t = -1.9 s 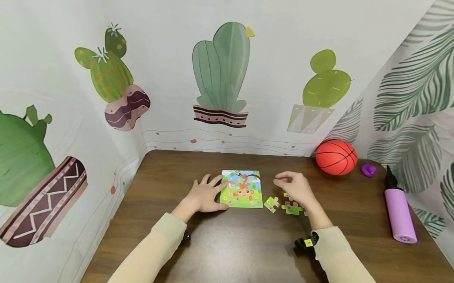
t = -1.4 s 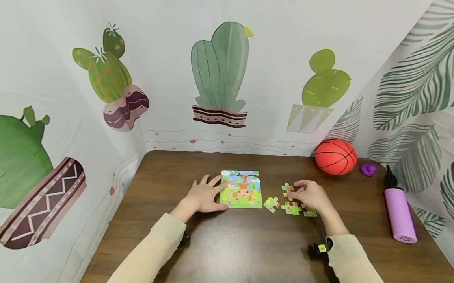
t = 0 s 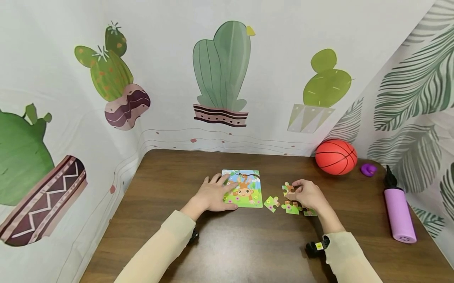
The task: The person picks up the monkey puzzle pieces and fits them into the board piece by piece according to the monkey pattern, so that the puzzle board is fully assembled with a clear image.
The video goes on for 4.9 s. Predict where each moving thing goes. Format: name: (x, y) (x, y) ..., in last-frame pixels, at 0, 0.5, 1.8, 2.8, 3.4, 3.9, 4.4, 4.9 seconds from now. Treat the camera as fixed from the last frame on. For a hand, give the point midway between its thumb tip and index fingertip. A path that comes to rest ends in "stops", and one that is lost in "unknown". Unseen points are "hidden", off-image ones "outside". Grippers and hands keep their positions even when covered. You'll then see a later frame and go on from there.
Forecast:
orange monkey-face puzzle piece: (289, 189) (289, 189) (285, 185) (244, 191) stops
right hand: (291, 192) (292, 191) (290, 182) (249, 184) stops

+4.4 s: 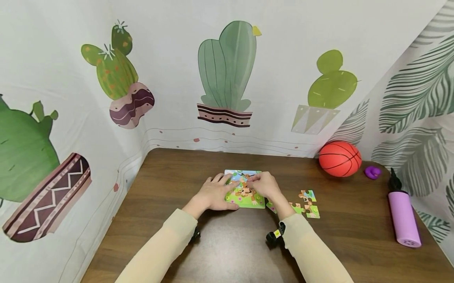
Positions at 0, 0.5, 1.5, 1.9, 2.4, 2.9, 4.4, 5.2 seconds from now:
left hand: (241, 194) (241, 195) (241, 195) (243, 199) stops
right hand: (248, 183) (249, 182) (257, 185) (260, 185) (257, 186) (257, 187) (260, 186) (311, 193)

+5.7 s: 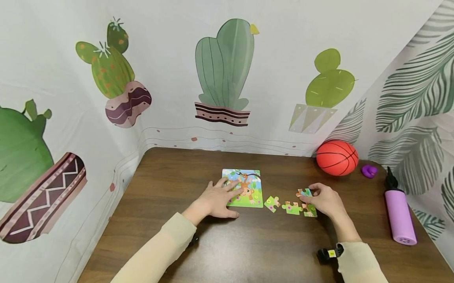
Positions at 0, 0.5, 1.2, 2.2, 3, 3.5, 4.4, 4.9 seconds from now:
blue and green puzzle piece: (305, 193) (305, 193) (307, 192) (307, 192) (271, 187) (254, 184) stops
right hand: (306, 195) (307, 195) (308, 194) (314, 188) (276, 182) (260, 183) stops

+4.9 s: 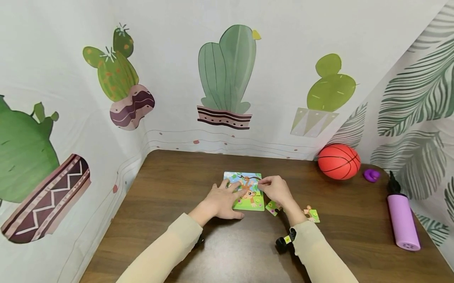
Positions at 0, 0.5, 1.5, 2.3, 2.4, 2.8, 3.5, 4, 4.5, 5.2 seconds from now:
green flowered corner puzzle piece: (273, 208) (273, 208) (273, 207) (274, 207) (274, 207) (274, 208) (274, 207) (273, 206) (273, 206) (262, 195)
left hand: (248, 202) (249, 202) (246, 204) (228, 209) (228, 209) (229, 208) (231, 206) stops
right hand: (259, 186) (259, 186) (279, 204) (275, 209) (275, 209) (275, 209) (276, 209) (275, 208) (278, 203) (269, 194)

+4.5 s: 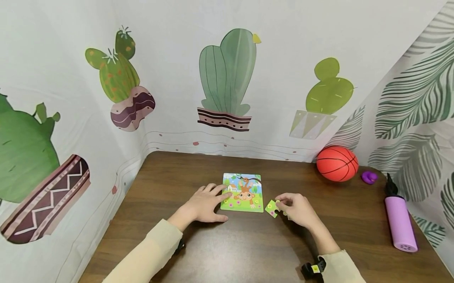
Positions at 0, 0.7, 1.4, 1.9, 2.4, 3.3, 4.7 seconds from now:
green flowered corner puzzle piece: (272, 208) (261, 196) (246, 198) (242, 199) (241, 198) (230, 197) (230, 201)
right hand: (277, 204) (268, 195) (251, 193) (246, 195) (246, 195) (235, 197) (236, 204)

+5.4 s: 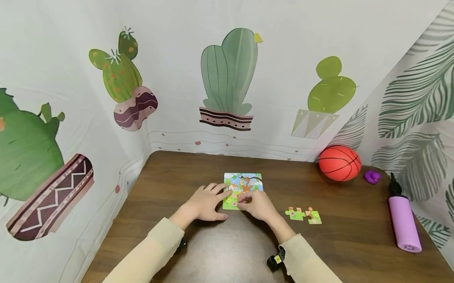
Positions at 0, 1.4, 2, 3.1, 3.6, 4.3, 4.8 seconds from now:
right hand: (238, 206) (238, 206) (239, 206) (298, 216) stops

